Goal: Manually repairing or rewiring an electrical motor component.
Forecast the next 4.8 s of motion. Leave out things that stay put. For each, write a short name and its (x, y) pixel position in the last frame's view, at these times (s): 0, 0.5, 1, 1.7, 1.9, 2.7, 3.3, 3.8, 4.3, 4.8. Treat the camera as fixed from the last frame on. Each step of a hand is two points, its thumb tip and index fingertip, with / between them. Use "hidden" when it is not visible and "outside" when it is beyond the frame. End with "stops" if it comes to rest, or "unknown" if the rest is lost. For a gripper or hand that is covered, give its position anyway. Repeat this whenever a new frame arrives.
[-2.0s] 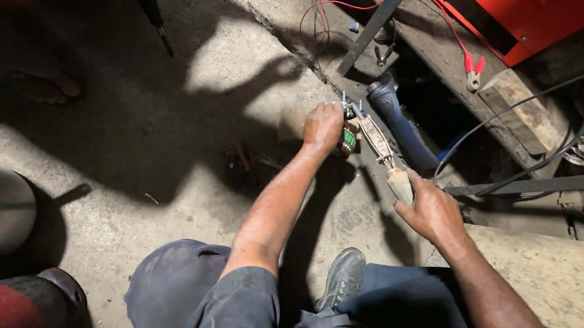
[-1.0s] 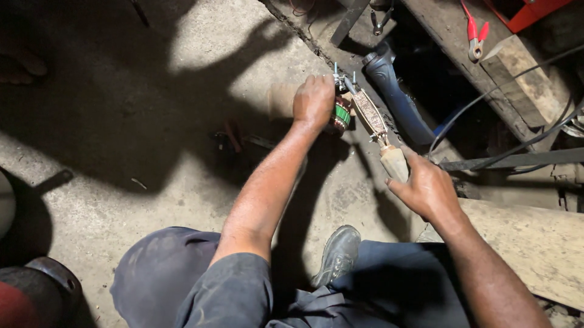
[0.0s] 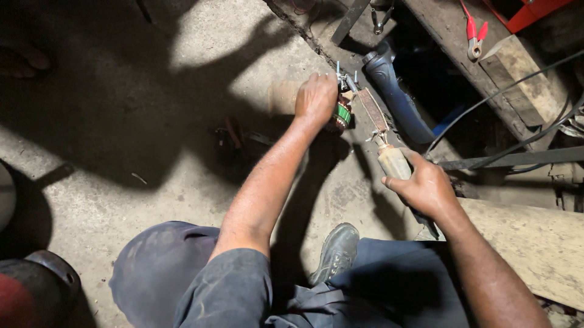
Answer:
large soldering iron with wooden handle: (381, 141) (390, 142) (402, 144) (416, 134) (416, 134) (400, 146) (409, 156) (409, 163) (396, 167) (388, 166)
green and copper stator with rectifier: (342, 109) (337, 106) (319, 116) (319, 121) (323, 126) (324, 124) (337, 123) (331, 126) stops
left hand: (327, 87)/(328, 84) (320, 92)/(319, 80) (312, 94)/(305, 89) (313, 106)/(309, 98) (312, 111)/(312, 103) (307, 111)/(314, 98) (320, 126)/(324, 101) (307, 113)/(314, 102) (311, 109)/(309, 102) (311, 107)/(313, 100)
right hand: (385, 181)/(400, 150) (395, 184)/(409, 153) (406, 185)/(416, 153) (412, 176)/(428, 149) (410, 175)/(426, 148) (395, 184)/(410, 158) (404, 194)/(412, 167) (404, 202)/(416, 173) (390, 205)/(403, 182) (380, 207)/(392, 192)

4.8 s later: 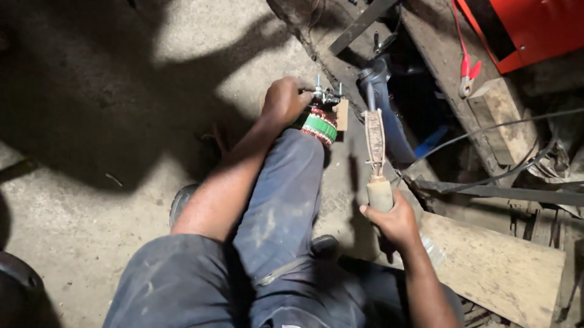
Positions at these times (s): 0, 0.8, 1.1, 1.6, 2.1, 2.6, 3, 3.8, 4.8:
large soldering iron with wooden handle: (377, 169) (365, 169) (364, 168) (364, 167) (373, 171) (373, 171) (375, 171) (378, 168) (412, 179)
green and copper stator with rectifier: (320, 121) (323, 126) (323, 127) (324, 128) (329, 134) (332, 134) (333, 134) (334, 134) (332, 125)
left hand: (308, 97)/(310, 90) (313, 99)/(314, 95) (314, 100)/(310, 98) (311, 100)/(312, 100) (318, 107)/(317, 105) (323, 110)/(320, 107) (322, 110)/(321, 106) (325, 111)/(325, 107) (322, 119)/(320, 109)
right hand: (364, 210)/(376, 196) (365, 205)/(377, 185) (364, 203)/(376, 180) (365, 202)/(377, 183) (375, 206)/(383, 190) (377, 207)/(382, 196) (376, 205)/(386, 195) (385, 204)/(398, 187) (409, 213)/(405, 211)

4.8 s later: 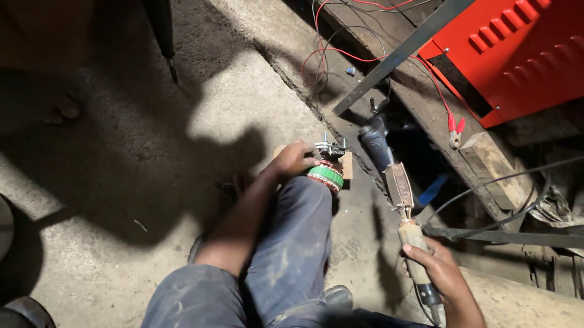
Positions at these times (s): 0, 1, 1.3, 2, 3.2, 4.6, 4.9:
large soldering iron with wooden handle: (405, 214) (383, 166) (374, 148) (373, 138) (404, 184) (376, 187) (376, 188)
left hand: (317, 165)/(316, 157) (320, 160)/(317, 149) (322, 160)/(318, 148) (325, 160)/(319, 153) (308, 149)/(305, 145) stops
right hand: (406, 248)/(404, 247) (378, 191)/(370, 185) (368, 172)/(359, 170) (365, 163)/(357, 159) (406, 217)/(404, 205) (393, 219)/(401, 194) (391, 219)/(399, 194)

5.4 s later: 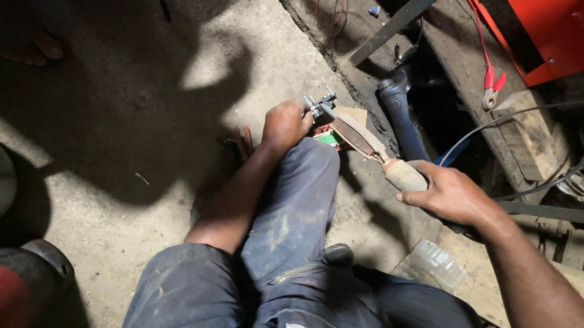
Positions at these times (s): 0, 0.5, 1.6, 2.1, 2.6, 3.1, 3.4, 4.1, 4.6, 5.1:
right hand: (396, 197)/(408, 167) (398, 195)/(408, 166) (405, 195)/(414, 161) (409, 193)/(415, 157) (407, 192)/(416, 156) (409, 194)/(416, 157) (407, 193)/(416, 155) (410, 191)/(417, 155) (410, 193)/(420, 150) (408, 190)/(420, 150)

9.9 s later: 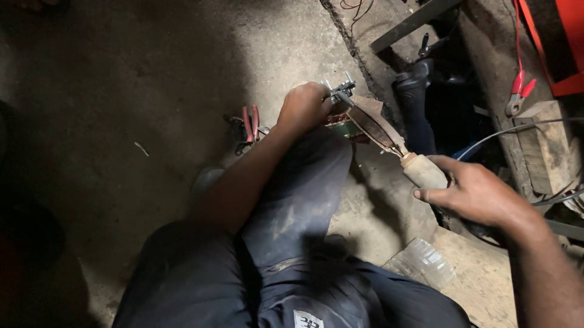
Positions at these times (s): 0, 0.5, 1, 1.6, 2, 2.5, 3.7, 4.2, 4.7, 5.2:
right hand: (414, 195)/(429, 160) (415, 190)/(430, 160) (413, 194)/(419, 168) (411, 194)/(424, 163) (411, 193)/(428, 160) (412, 193)/(428, 163) (409, 196)/(422, 164) stops

